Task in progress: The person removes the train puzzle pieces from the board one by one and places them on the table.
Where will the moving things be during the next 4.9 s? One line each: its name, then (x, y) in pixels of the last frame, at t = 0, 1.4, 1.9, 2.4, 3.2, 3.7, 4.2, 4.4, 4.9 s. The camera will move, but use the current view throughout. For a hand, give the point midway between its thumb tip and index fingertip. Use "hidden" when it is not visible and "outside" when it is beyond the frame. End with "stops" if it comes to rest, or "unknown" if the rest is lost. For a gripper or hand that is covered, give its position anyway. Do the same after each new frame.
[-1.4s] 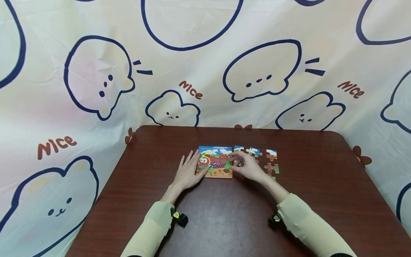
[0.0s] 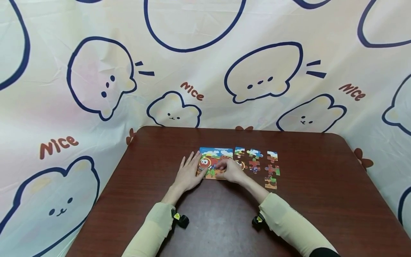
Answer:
cactus and sand edge puzzle piece: (214, 173) (215, 174) (214, 172) (215, 171) (249, 176) (254, 180) stops
right hand: (211, 172) (213, 173) (213, 172) (214, 170) (247, 175) (252, 180) (252, 181) (252, 178) (231, 166)

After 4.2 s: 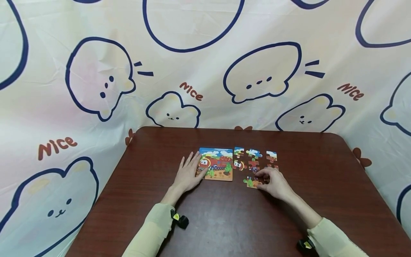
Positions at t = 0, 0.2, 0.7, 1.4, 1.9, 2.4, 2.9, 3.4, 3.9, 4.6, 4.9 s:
green cactus corner puzzle piece: (204, 176) (204, 176) (204, 176) (204, 176) (205, 173) (205, 173) (205, 171) (205, 171) (206, 171) (214, 169) (230, 172)
right hand: (251, 181) (251, 178) (231, 166) (210, 170) (209, 170) (208, 168) (208, 165) (205, 168) (204, 170) (214, 167) (228, 171)

